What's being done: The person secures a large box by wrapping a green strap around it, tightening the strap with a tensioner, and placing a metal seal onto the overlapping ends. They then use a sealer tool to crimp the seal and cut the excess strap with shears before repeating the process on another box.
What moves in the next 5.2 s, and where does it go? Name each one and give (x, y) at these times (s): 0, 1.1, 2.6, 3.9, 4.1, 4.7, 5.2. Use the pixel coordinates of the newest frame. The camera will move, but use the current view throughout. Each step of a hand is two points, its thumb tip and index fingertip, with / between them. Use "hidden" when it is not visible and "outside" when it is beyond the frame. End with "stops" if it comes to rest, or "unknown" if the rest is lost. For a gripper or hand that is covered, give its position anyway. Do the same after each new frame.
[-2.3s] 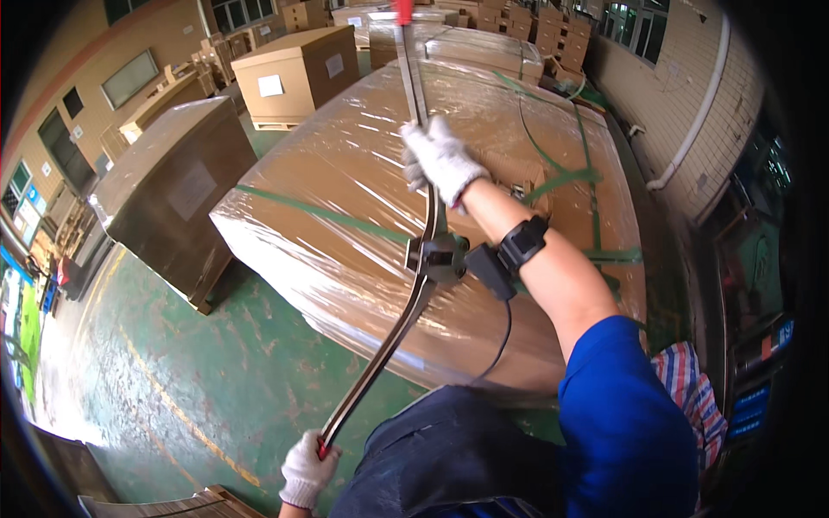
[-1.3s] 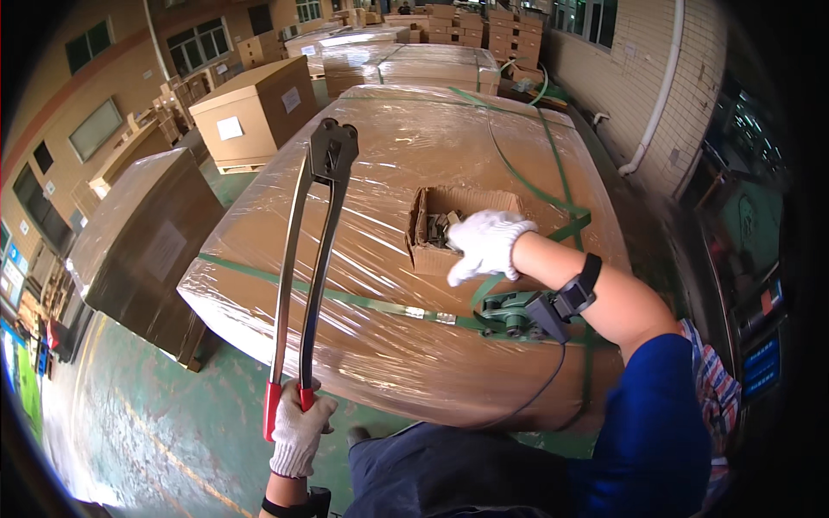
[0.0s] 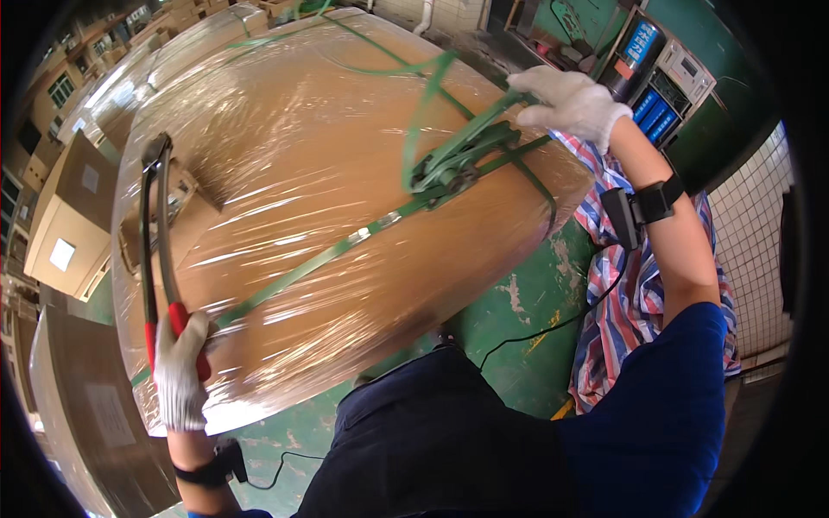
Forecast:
green strap tensioner: (460, 155) (471, 196) (462, 154) (173, 307) (162, 320) (120, 316) (120, 316)
long green plastic strap: (425, 104) (477, 57) (292, 403) (47, 426) (38, 376) (68, 317) (55, 250)
left hand: (196, 320)/(185, 305) (505, 158)/(468, 137) (208, 331)/(218, 313) (74, 470)/(79, 461) (54, 412)/(59, 404) (95, 367)/(93, 356) (62, 242)/(53, 230)
right hand: (520, 111)/(514, 77) (506, 163)/(507, 153) (498, 148)/(490, 169) (152, 337)/(154, 290) (164, 362)/(164, 329) (76, 188)/(83, 182) (56, 252)/(58, 249)

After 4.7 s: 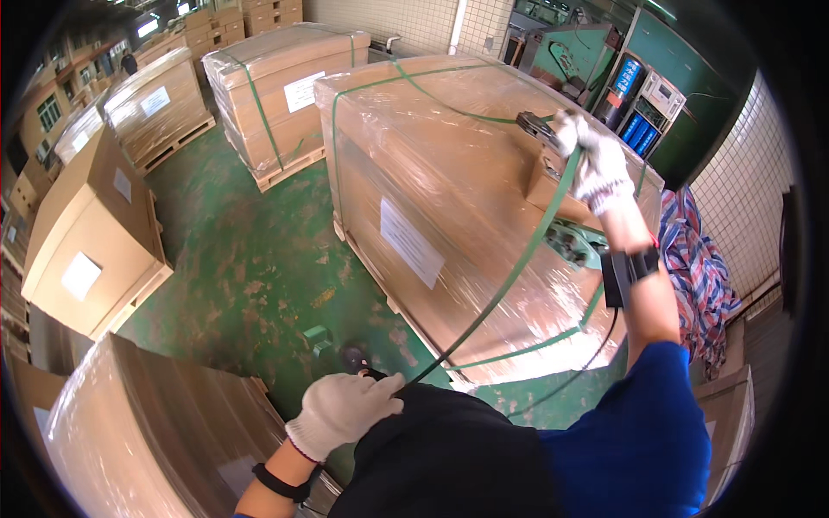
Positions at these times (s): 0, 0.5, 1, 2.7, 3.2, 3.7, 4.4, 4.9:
long green plastic strap: (518, 265) (210, 209) (202, 223) (266, 235) (377, 295) (397, 332) (329, 232) (371, 286)
left hand: (394, 403)/(390, 383) (215, 201)/(199, 173) (110, 182)/(108, 185) (327, 225)/(334, 225) (329, 256)/(345, 259) (357, 298)/(372, 301) (356, 267)/(358, 265) (367, 289)/(373, 290)
right hand: (578, 115)/(566, 114) (232, 205)/(211, 208) (318, 249)/(315, 242) (333, 247)/(344, 250) (363, 306)/(367, 310) (369, 359)/(372, 354) (395, 346)/(406, 345) (401, 335)/(406, 337)

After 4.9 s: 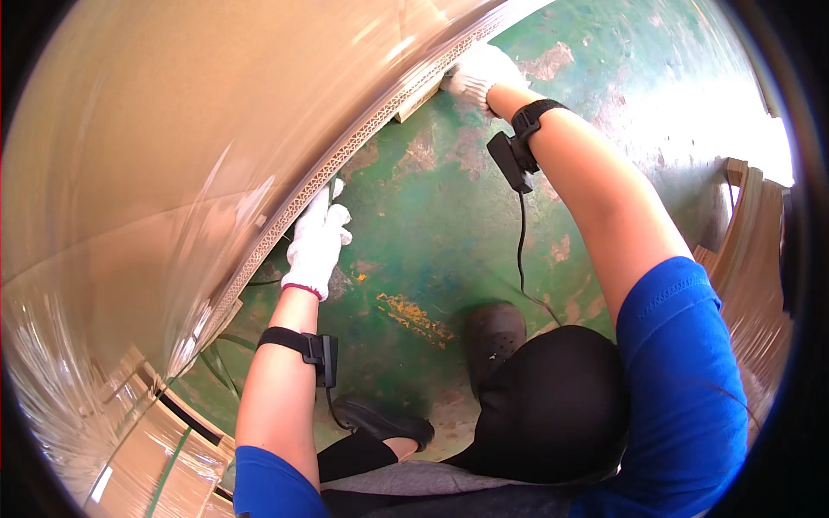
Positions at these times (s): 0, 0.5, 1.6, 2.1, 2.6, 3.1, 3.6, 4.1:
long green plastic strap: (330, 197) (585, 77) hidden hidden (478, 64) (597, 87) outside hidden
left hand: (344, 208)/(339, 186) (356, 269)/(346, 230) unknown
right hand: (467, 91)/(465, 80) (598, 148)/(598, 154) unknown

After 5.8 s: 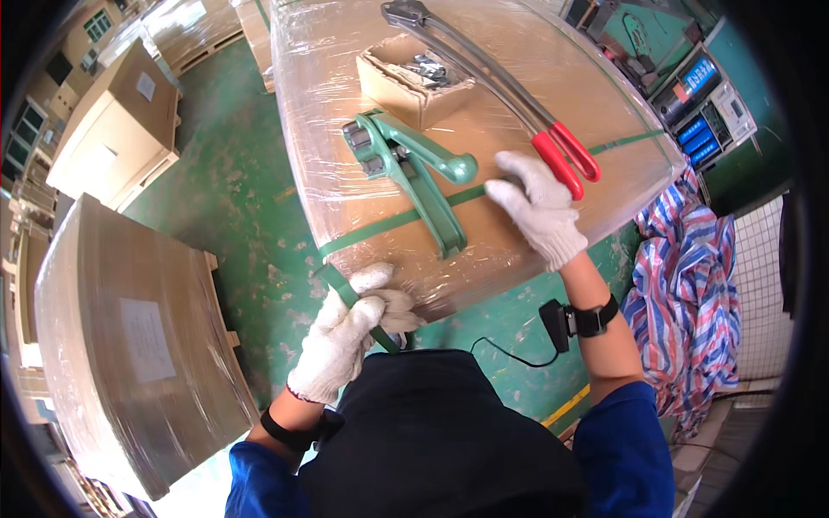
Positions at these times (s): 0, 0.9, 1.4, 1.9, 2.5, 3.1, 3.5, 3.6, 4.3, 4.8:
green strap tensioner: (412, 168) (412, 168) (472, 181) (460, 138) (425, 135) (419, 170) (419, 170) (419, 170) (407, 160) (457, 171)
small cardboard box of metal seals: (414, 84) (414, 84) (414, 84) (414, 84) (414, 84) (414, 84) (442, 63) (447, 61) stops
long green plastic strap: (352, 300) (369, 115) (373, 123) (371, 93) (396, 163) (399, 206) (405, 221) (407, 223) (400, 218) (484, 256)
left hand: (376, 302)/(386, 271) outside (361, 59)/(364, 61) (366, 27)/(369, 37) (373, 11)/(370, 29) (367, 78)/(365, 78) (410, 68)/(406, 72) (410, 64)/(408, 69) (401, 234)/(403, 218) (480, 301)/(469, 264)
right hand: (485, 189)/(495, 155) (513, 152)/(493, 153) (512, 246)/(491, 223) (451, 224)/(462, 189) (428, 220)/(440, 180) (421, 126)/(445, 101) (449, 101)/(467, 90) (451, 98)/(469, 87) (438, 165)/(422, 163) (469, 142)/(449, 147)

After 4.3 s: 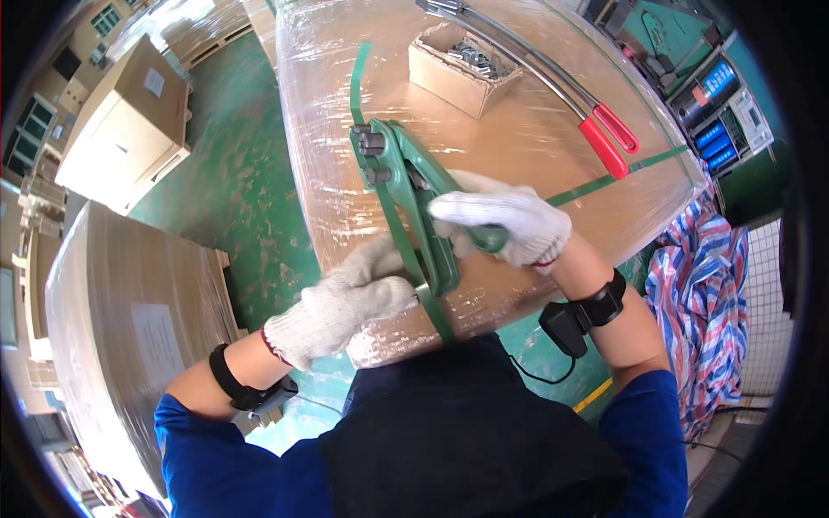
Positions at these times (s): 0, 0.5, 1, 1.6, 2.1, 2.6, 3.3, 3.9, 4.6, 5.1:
green strap tensioner: (417, 192) (471, 202) (494, 218) (481, 193) (469, 170) stops
long green plastic strap: (408, 259) (493, 294) (500, 328) (500, 328) (500, 328) (500, 328) (500, 328) (500, 328) (309, 65) (229, 78)
left hand: (408, 276)/(412, 249) (486, 336)/(478, 296) (341, 399)/(331, 374) (316, 443)/(313, 427) (274, 368)/(273, 350) (226, 259)/(231, 251) (231, 111)/(231, 113) (259, 67)/(261, 70) (310, 59)/(326, 53) (184, 43)/(184, 43)
right hand: (450, 205)/(432, 196) (484, 177)/(462, 179) (509, 239)/(517, 202) (538, 204)/(549, 177) (579, 237)/(578, 215) (608, 329)/(630, 316) (261, 90)/(273, 83) outside (297, 1)/outside (297, 1)/outside

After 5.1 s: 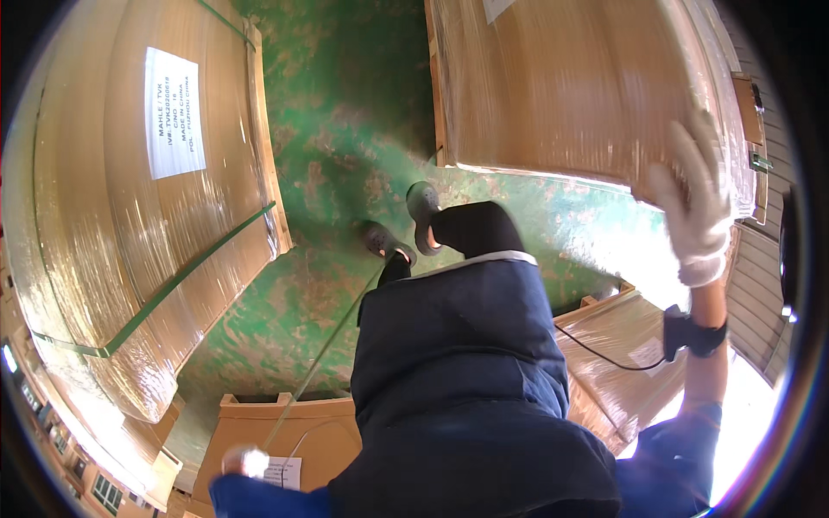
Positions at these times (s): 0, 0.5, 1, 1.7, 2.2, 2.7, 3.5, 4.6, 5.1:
long green plastic strap: (324, 352) (264, 348) (354, 59) hidden (778, 244) hidden (750, 255) (702, 154) (754, 181)
left hand: (264, 472)/(261, 471) (250, 423)/(228, 396) (217, 420)/(210, 401) (120, 405)/(103, 377) (165, 401)/(137, 358) (514, 401)/(500, 392) (555, 302)/(538, 292) (761, 195)/(750, 189) (759, 183)/(757, 179)
right hand: (672, 167)/(677, 129) (327, 231)/(286, 221) (159, 24)/(193, 31) unknown

